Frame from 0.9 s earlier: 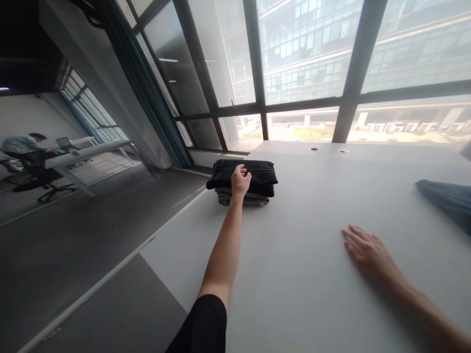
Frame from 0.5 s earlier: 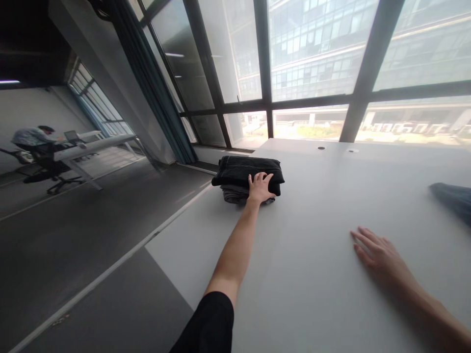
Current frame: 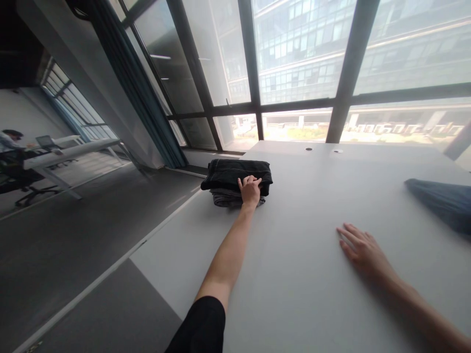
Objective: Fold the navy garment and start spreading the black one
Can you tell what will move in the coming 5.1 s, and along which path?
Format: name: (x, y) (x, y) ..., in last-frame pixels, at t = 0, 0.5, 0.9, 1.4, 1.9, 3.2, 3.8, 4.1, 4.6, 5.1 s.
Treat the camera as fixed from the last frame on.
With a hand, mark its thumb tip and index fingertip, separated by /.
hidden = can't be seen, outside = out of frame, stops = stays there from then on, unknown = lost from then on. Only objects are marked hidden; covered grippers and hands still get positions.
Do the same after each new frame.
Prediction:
black jacket: (237, 175) (239, 172) (297, 196) (319, 214) (323, 216) (348, 227) (340, 226) (337, 232) (342, 241) (334, 246)
left hand: (260, 185)/(263, 180) (249, 169)/(253, 162) (310, 199)/(321, 196) (328, 232)/(336, 228) (327, 239)/(333, 227) (303, 203)/(301, 195) (302, 211)/(296, 202) (314, 242)/(302, 226) (369, 342)/(334, 311) outside
right hand: (342, 241)/(337, 230) (342, 240)/(336, 229) (354, 232)/(358, 214) (365, 235)/(358, 217) (370, 251)/(365, 233) (425, 238)/(435, 254) (351, 256)/(356, 239) (384, 266)/(369, 239) (407, 247)/(371, 225) (388, 218)/(376, 215)

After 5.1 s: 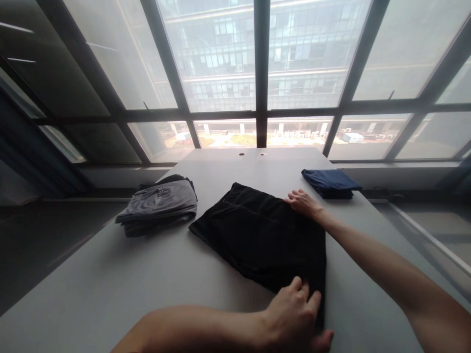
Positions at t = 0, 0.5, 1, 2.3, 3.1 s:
black jacket: (263, 237) (271, 242) (273, 247) (275, 280) (268, 260)
left hand: (335, 344)/(319, 305) (339, 310)/(349, 283) (201, 240)/(227, 223) (219, 205)/(223, 205) (259, 206)/(260, 196)
right hand: (291, 203)/(286, 203) (292, 210)/(287, 207) (335, 266)/(310, 243) (317, 205)/(318, 210) (282, 196)/(281, 191)

